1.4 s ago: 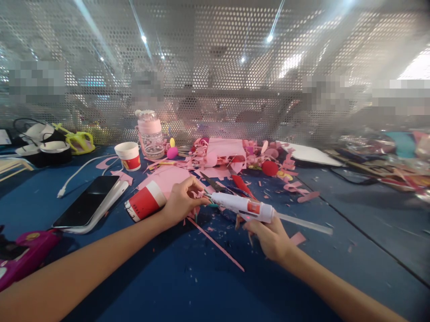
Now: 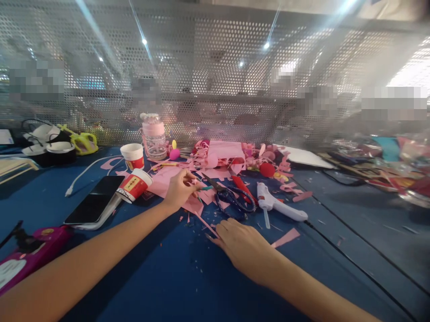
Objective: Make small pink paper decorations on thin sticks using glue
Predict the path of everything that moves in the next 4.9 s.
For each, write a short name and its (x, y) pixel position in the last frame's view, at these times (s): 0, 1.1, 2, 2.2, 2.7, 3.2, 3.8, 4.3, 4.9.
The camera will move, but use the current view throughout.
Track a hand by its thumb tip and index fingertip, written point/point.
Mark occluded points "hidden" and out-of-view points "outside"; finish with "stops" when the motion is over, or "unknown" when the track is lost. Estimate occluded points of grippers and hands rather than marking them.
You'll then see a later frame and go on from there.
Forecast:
thin pink stick: (209, 227) (231, 204) stops
small pink paper decoration: (196, 182) (207, 191) stops
left hand: (205, 185)/(193, 181) (216, 197)/(201, 188) (217, 203)/(201, 191) (216, 202)/(202, 191) (217, 204)/(201, 191) (217, 204)/(201, 192) (217, 204)/(202, 191) (218, 203)/(206, 188) (218, 202)/(207, 192)
right hand: (216, 238)/(219, 242) (233, 206)/(236, 211) (234, 205)/(239, 210) (233, 205)/(239, 210) (232, 206)/(238, 211) (230, 207)/(237, 213) stops

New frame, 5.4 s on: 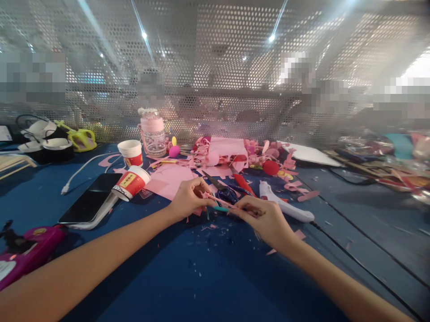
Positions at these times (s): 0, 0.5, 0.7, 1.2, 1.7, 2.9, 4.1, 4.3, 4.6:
small pink paper decoration: (206, 195) (206, 196) (206, 196) (206, 196) (206, 196) (206, 195) (206, 193) (207, 191) (213, 181)
left hand: (218, 204)/(207, 194) (218, 205)/(208, 196) (219, 205)/(209, 196) (220, 204)/(209, 196) (220, 205)/(209, 196) (220, 203)/(208, 196) (220, 203)/(210, 193) (220, 203)/(213, 183) (218, 198)/(208, 165)

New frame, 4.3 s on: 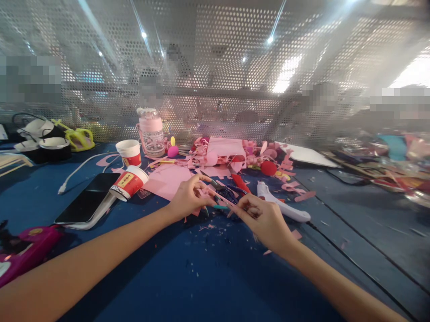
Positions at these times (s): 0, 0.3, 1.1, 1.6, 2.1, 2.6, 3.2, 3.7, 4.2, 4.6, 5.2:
small pink paper decoration: (205, 191) (211, 181) (210, 185) stops
left hand: (218, 203)/(211, 184) (216, 199)/(206, 165) (211, 192)/(217, 178) (208, 189)/(215, 180) (207, 187)/(213, 179) (206, 189)/(212, 180) (207, 190)/(213, 181) (208, 189)/(214, 180) (210, 192)/(212, 175) (213, 196)/(204, 163) (211, 191)/(212, 183)
right hand: (231, 206)/(239, 215) (231, 201)/(239, 212) (228, 206)/(230, 215) (227, 206)/(228, 214) (227, 208)/(230, 214) (227, 208)/(229, 215) (227, 208)/(228, 216) (227, 207)/(229, 215) (227, 206)/(228, 215) (228, 207)/(234, 211) (228, 207)/(227, 204)

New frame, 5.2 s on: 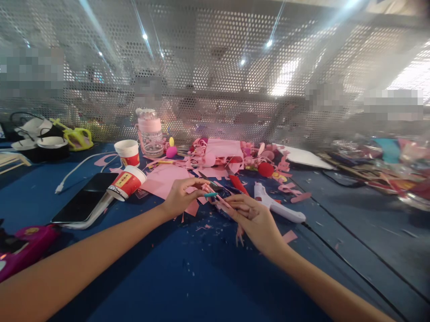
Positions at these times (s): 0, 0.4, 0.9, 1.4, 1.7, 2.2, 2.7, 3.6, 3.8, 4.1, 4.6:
left hand: (208, 191)/(209, 183) (207, 191)/(209, 183) (207, 192)/(208, 183) (207, 193)/(208, 186) (208, 193)/(208, 187) (207, 193)/(210, 190) (207, 195)/(211, 191) (207, 196)/(211, 191) (207, 195)/(211, 193) (208, 195)/(211, 192) (211, 196)/(211, 180)
right hand: (224, 207)/(224, 204) (226, 208)/(221, 207) (227, 206)/(224, 208) (229, 206)/(224, 205) (231, 205)/(225, 205) (232, 206)/(226, 208) (234, 206)/(226, 207) (235, 207)/(226, 209) (235, 207)/(226, 208) (234, 206)/(226, 208) (233, 204)/(225, 202)

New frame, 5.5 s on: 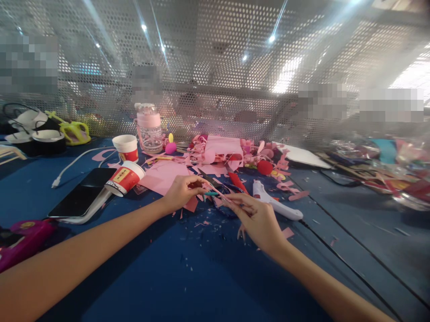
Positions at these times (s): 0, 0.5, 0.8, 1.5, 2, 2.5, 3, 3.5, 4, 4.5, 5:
white hot glue gun: (272, 201) (272, 201) (272, 201) (272, 201) (270, 201) (281, 170) (249, 189) (245, 191) (244, 190) (253, 187) (271, 202)
thin pink stick: (227, 199) (227, 199) (233, 194) (235, 221) stops
left hand: (209, 189)/(210, 187) (210, 190)/(209, 187) (209, 189)/(208, 186) (204, 183)/(203, 178) (203, 182)/(205, 177) (205, 184)/(207, 178) (207, 188)/(208, 181) (208, 188)/(209, 182) (208, 188)/(209, 181) (206, 187)/(208, 180) (203, 183)/(205, 179)
right hand: (229, 201)/(222, 199) (229, 201)/(223, 198) (236, 196)/(230, 192) (249, 190)/(245, 182) (287, 216)/(278, 198) (280, 180)/(279, 183) (235, 200)/(232, 199) (231, 202)/(225, 191) (231, 201)/(225, 189) (239, 196)/(235, 188) (280, 209)/(273, 199)

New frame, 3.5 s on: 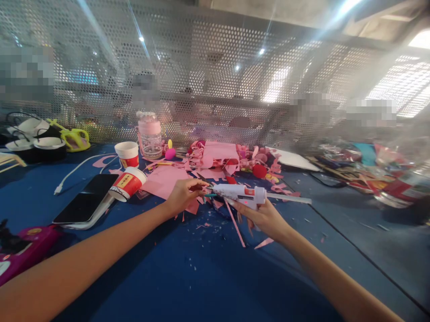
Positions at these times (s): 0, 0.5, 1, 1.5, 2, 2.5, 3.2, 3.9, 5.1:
white hot glue gun: (242, 193) (241, 193) (249, 189) (266, 203) (270, 206) stops
thin pink stick: (234, 222) (234, 222) (234, 222) (234, 222) (230, 209) (232, 198) (226, 204) stops
right hand: (230, 203)/(224, 194) (230, 203)/(224, 192) (237, 198)/(233, 191) (274, 210)/(268, 201) (226, 222)/(239, 225) (234, 203)/(231, 212) (233, 210)/(227, 211) (232, 208)/(226, 211) (231, 208)/(221, 207)

